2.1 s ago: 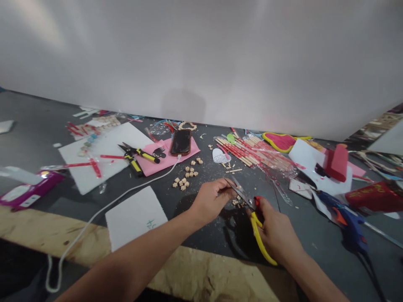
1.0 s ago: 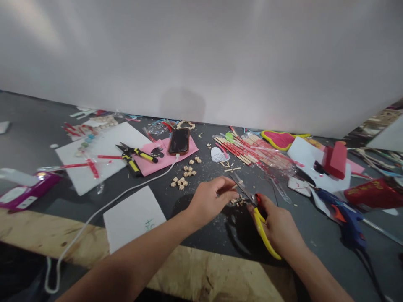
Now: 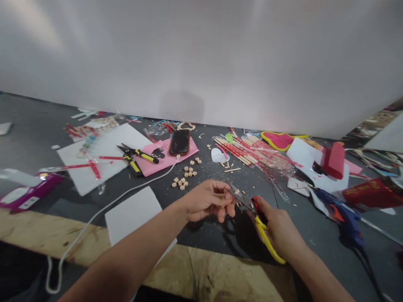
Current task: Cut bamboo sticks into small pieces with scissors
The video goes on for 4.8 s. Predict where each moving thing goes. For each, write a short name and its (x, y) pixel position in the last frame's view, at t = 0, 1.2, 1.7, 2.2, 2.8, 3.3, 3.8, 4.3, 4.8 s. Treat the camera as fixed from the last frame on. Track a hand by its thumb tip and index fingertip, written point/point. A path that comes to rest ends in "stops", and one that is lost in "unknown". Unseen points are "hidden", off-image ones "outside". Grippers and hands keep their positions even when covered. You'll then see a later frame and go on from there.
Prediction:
scissors with yellow and red handles: (256, 216) (258, 212) (254, 209) stops
short bamboo stick: (233, 194) (234, 187) (227, 185) (230, 190) stops
left hand: (236, 197)/(232, 202) (237, 191)/(233, 196) (232, 187)/(234, 189) (232, 193)/(235, 195) (235, 192)/(234, 190) (233, 189)/(232, 193) (234, 189)/(235, 190) stops
right hand: (254, 217)/(250, 207) (255, 214)/(253, 203) (248, 217)/(254, 209) (246, 218)/(252, 207) (252, 211)/(252, 204) (244, 220)/(254, 206) (245, 221)/(251, 203) (245, 223)/(252, 205) (246, 225)/(252, 204)

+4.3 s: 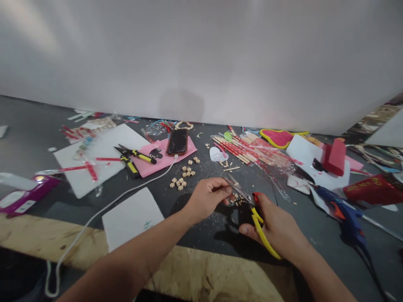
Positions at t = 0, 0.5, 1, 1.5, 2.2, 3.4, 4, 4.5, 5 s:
scissors with yellow and red handles: (254, 208) (254, 209) (253, 209) (254, 212) (254, 209) (252, 210) (254, 211) (256, 219) (253, 209)
short bamboo stick: (229, 185) (229, 186) (226, 184) (230, 190) (230, 186) (229, 186) (228, 191) (231, 200) (226, 187)
left hand: (234, 188)/(235, 192) (233, 188)/(235, 191) (233, 190)/(234, 192) (236, 188)/(232, 200) (235, 192)/(234, 190) (234, 190)/(234, 191) (232, 194)/(233, 196) (233, 202)/(232, 208) (231, 190)/(232, 191)
right hand: (244, 223)/(251, 204) (245, 225)/(251, 203) (249, 215)/(252, 207) (253, 214)/(249, 204) (250, 209)/(251, 201) (250, 211)/(250, 204) (245, 213)/(252, 205) (257, 218)/(251, 207) (251, 211)/(253, 207)

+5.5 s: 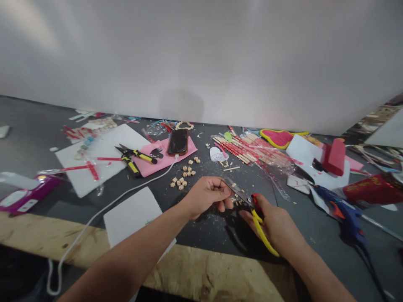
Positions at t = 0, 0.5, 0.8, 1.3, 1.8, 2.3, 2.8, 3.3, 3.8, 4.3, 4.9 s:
scissors with yellow and red handles: (254, 210) (254, 206) (268, 195) (270, 194) (254, 198) (256, 199) (251, 203) (251, 204) (252, 206) (253, 208) (253, 211)
short bamboo stick: (230, 189) (226, 179) (224, 176) (227, 178) (228, 179) (225, 175) (226, 181) (227, 184) (229, 188) stops
left hand: (233, 189)/(231, 196) (229, 180)/(228, 187) (226, 177)/(228, 176) (228, 179)/(229, 175) (230, 182)/(229, 180) (227, 178)/(227, 178) (231, 180)/(231, 184) (232, 183)/(232, 187) (232, 187)/(233, 191) (234, 188)/(234, 195) (231, 191)/(230, 194)
right hand: (248, 213)/(251, 203) (250, 210)/(256, 207) (260, 198)/(268, 199) (261, 197)/(269, 196) (249, 205)/(259, 197) (250, 206)/(258, 200) (244, 212)/(253, 206) (245, 215)/(254, 208) (243, 218)/(253, 204) (251, 211)/(253, 206) (251, 213)/(250, 204)

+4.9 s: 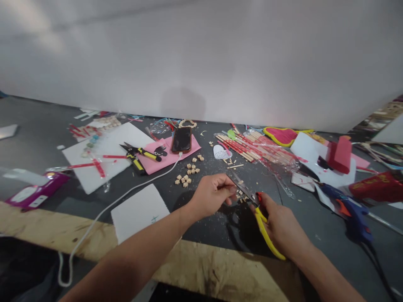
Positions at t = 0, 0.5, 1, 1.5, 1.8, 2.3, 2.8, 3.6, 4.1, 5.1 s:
left hand: (236, 188)/(235, 192) (240, 189)/(236, 187) (240, 189)/(234, 193) (239, 189)/(234, 192) (236, 187)/(235, 188) (238, 185)/(234, 194) (236, 181)/(236, 183) (237, 186)/(238, 187) (238, 187)/(239, 188) (235, 187)/(236, 192)
right hand: (256, 210)/(254, 202) (256, 206)/(256, 199) (258, 211)/(255, 200) (256, 209)/(254, 201) (259, 208)/(257, 200) (256, 210)/(255, 201) (249, 215)/(258, 200) (249, 215)/(256, 200) (249, 210)/(255, 200) (261, 211)/(257, 201)

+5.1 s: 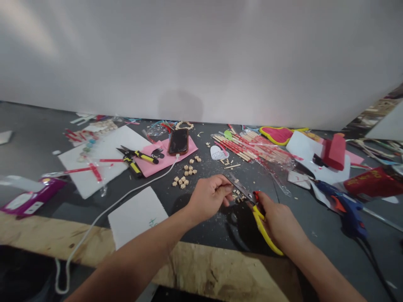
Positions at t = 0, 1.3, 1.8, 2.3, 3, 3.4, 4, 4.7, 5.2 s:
right hand: (258, 210)/(254, 200) (259, 212)/(253, 202) (254, 205)/(253, 199) (257, 210)/(253, 200) (253, 210)/(253, 203) (246, 216)/(254, 202) (246, 215)/(255, 204) (251, 208)/(254, 203) (251, 206)/(254, 204)

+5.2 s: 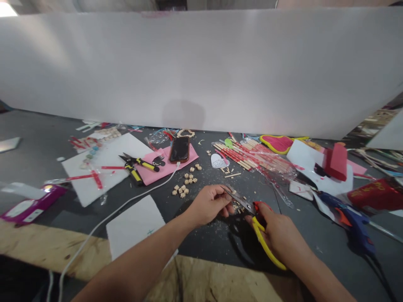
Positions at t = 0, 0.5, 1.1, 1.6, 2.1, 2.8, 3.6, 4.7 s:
left hand: (235, 194)/(233, 201) (235, 195)/(233, 201) (234, 196)/(233, 201) (234, 197)/(234, 194) (232, 197)/(234, 198) (234, 197)/(235, 197) (232, 197)/(234, 199) (233, 196)/(233, 193)
right hand: (251, 217)/(254, 215) (251, 217)/(255, 216) (251, 217)/(256, 216) (252, 214)/(256, 213) (247, 225)/(256, 212) (262, 221)/(256, 210) (251, 216)/(253, 212) (252, 215)/(255, 212)

